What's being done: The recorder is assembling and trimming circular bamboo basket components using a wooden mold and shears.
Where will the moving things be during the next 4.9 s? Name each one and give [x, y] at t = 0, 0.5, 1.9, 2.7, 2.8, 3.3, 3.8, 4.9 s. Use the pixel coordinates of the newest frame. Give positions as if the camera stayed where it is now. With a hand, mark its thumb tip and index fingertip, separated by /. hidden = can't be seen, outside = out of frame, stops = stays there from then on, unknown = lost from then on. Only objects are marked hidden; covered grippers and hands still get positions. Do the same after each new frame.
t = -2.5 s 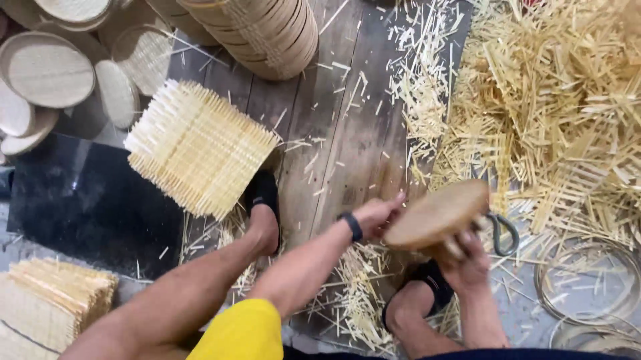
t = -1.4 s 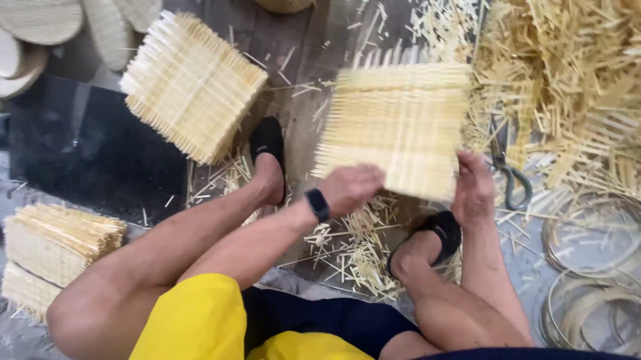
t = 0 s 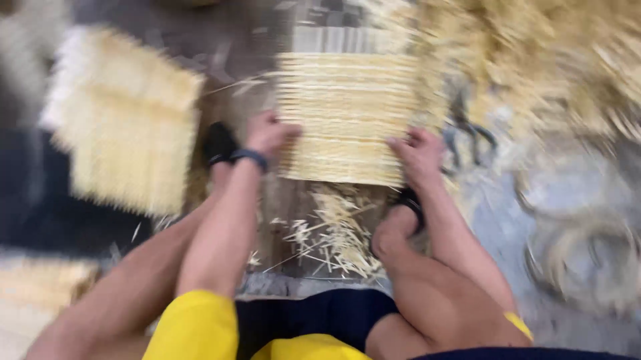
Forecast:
woven bamboo mat: [347, 115] [337, 105] [335, 126] [335, 126] [335, 126] [335, 126] [335, 126] [356, 132]
thin bamboo hoop: hidden [573, 166] [396, 229] [354, 112] [347, 107] [350, 115] [354, 126] [365, 139]
left hand: [299, 130]/[292, 122] [299, 119]/[280, 104] [351, 101]/[358, 162] [284, 72]/[289, 93] [276, 74]/[288, 87] [302, 119]/[298, 109] [305, 117]/[301, 109] [360, 81]/[363, 79]
right hand: [390, 142]/[396, 134] [528, 181]/[536, 180] [375, 153]/[374, 147] [428, 93]/[412, 100] [417, 100]/[416, 96] [404, 117]/[408, 106] [404, 124]/[412, 119] [327, 185]/[333, 147]

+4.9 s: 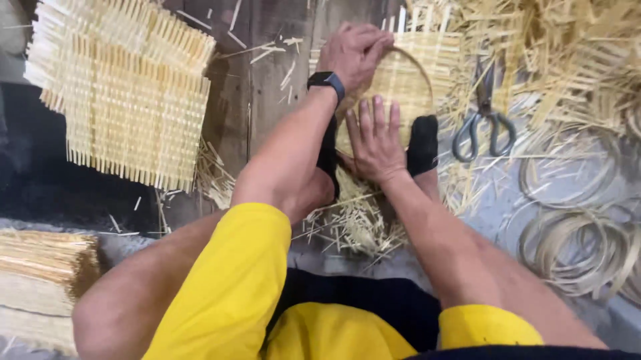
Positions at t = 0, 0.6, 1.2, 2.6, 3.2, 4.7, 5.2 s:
metal shears: [484, 113] [484, 113] [484, 113] [459, 129] [451, 124] [444, 110] [449, 115]
woven bamboo mat: [391, 95] [389, 85] [373, 117] [362, 73] [369, 55] [424, 62] [410, 62]
thin bamboo hoop: [383, 108] [385, 101] [372, 116] hidden hidden hidden hidden
left hand: [386, 43]/[387, 43] [386, 41]/[382, 49] [382, 54]/[367, 64] [385, 140]/[396, 81] [400, 126]/[385, 68] [386, 130]/[395, 71] [372, 140]/[409, 89]
right hand: [339, 154]/[351, 114] [347, 138]/[357, 99] [415, 58]/[406, 63] [441, 145]/[453, 150] [433, 135]/[452, 133] [447, 121]/[459, 123] [444, 122]/[460, 119]

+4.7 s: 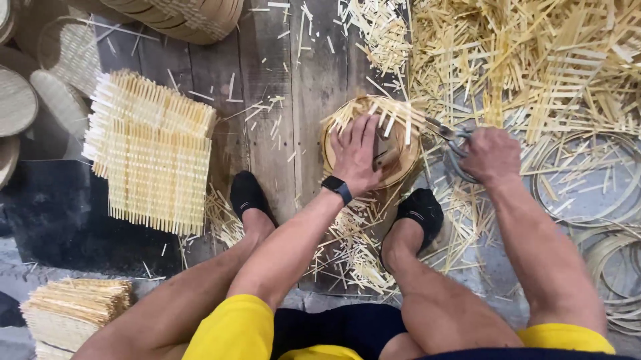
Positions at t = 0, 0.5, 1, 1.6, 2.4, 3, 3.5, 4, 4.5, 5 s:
round wooden mold: [373, 146] [376, 149] [371, 135] [368, 147] [366, 145] [371, 149] [376, 162] [379, 160] [388, 157] [380, 148]
metal shears: [449, 138] [449, 145] [447, 136] [443, 139] [443, 137] [466, 126] [478, 128] stops
woven bamboo mat: [381, 110] [373, 109] [369, 95] [356, 101] hidden hidden hidden hidden hidden hidden
left hand: [382, 168]/[374, 114] [371, 178]/[396, 126] [382, 163]/[361, 114] [361, 166]/[381, 118] [374, 175]/[364, 115] [381, 181]/[386, 126] [381, 111]/[373, 115] [349, 113]/[344, 112] [346, 145]/[341, 144] [351, 171]/[358, 168]
right hand: [463, 145]/[479, 145] [457, 148]/[477, 141] [453, 147]/[474, 130] [457, 141]/[467, 139] [454, 143]/[468, 134] [459, 137]/[485, 135] [415, 151]/[418, 152] [512, 107]/[499, 107] [432, 166]/[431, 167] [419, 167]/[417, 169]

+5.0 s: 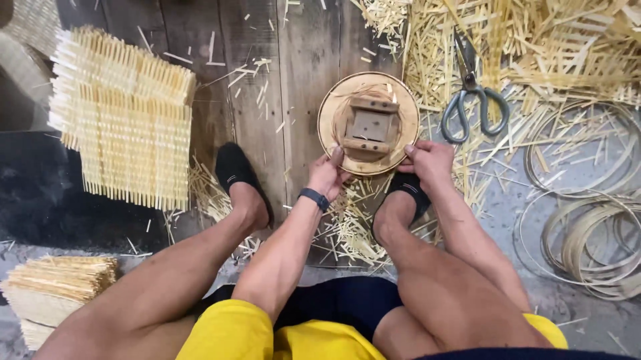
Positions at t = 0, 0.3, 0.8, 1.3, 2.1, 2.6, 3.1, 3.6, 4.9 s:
round wooden mold: [369, 123] [372, 109] [362, 138] [394, 134] [400, 137] [374, 118] hidden hidden hidden
woven bamboo mat: [135, 148] [135, 148] [135, 148] [135, 148] [135, 148] [137, 145] [337, 117] [359, 107] [371, 104]
left hand: [338, 147]/[345, 144] [349, 144]/[350, 136] [321, 134]/[331, 125] [307, 135]/[317, 141] [354, 114]/[369, 120] [207, 151]/[179, 136] [341, 176]/[359, 152] [307, 115]/[301, 118] [381, 75]/[412, 85]
right hand: [408, 143]/[406, 145] [410, 134]/[410, 136] [352, 155]/[403, 106] [393, 150]/[429, 110] [443, 137]/[424, 116] [406, 141]/[403, 134] [407, 122]/[405, 112] [418, 125]/[430, 116] [579, 215]/[592, 179]

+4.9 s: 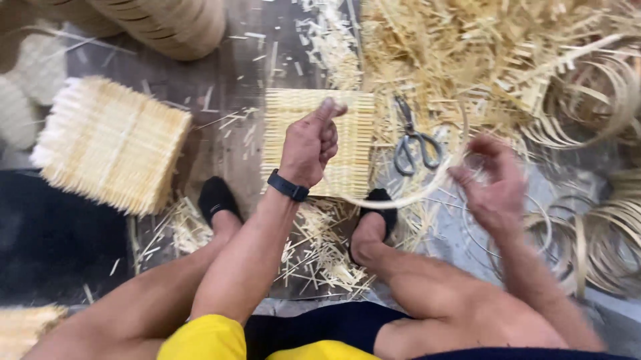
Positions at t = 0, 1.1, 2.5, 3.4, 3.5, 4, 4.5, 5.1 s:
thin bamboo hoop: [399, 145] [313, 110] [311, 149] [312, 153] [309, 146] [313, 139] [311, 148] hidden
left hand: [326, 102]/[346, 111] [241, 108]/[267, 112] [267, 152]/[263, 147] [267, 156]/[262, 149] [267, 154]/[261, 147] [301, 96]/[303, 95] [301, 100]/[301, 109] [307, 137]/[305, 128]
right hand: [451, 168]/[451, 148] [379, 94]/[363, 104] [352, 142]/[356, 136] [352, 141]/[355, 138] [350, 143]/[353, 137] [292, 178]/[287, 149] [317, 107]/[322, 115] [456, 150]/[464, 152]

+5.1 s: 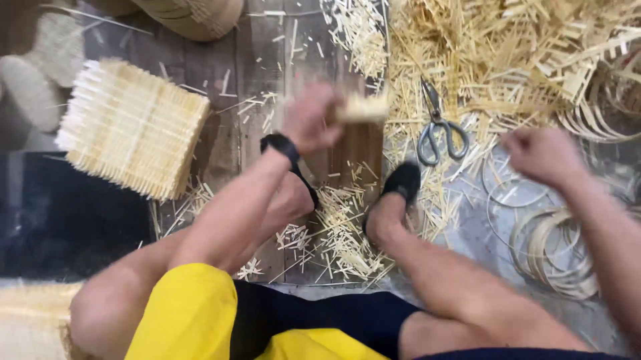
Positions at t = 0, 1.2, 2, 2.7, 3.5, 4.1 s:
metal shears: [437, 124] [389, 133] [396, 131] [405, 135] [406, 136] [399, 139]
woven bamboo mat: hidden [354, 96] [346, 103] [342, 113] [334, 115] [329, 106]
left hand: [337, 117]/[336, 108] [357, 162]/[347, 113] [345, 183]/[370, 133] [346, 175]/[361, 125] [361, 170]/[325, 127] [343, 181]/[355, 129]
right hand: [497, 139]/[505, 143] [396, 156]/[410, 144] [404, 147]/[417, 139] [408, 148]/[423, 139] [405, 152]/[422, 137] [399, 147]/[416, 139]

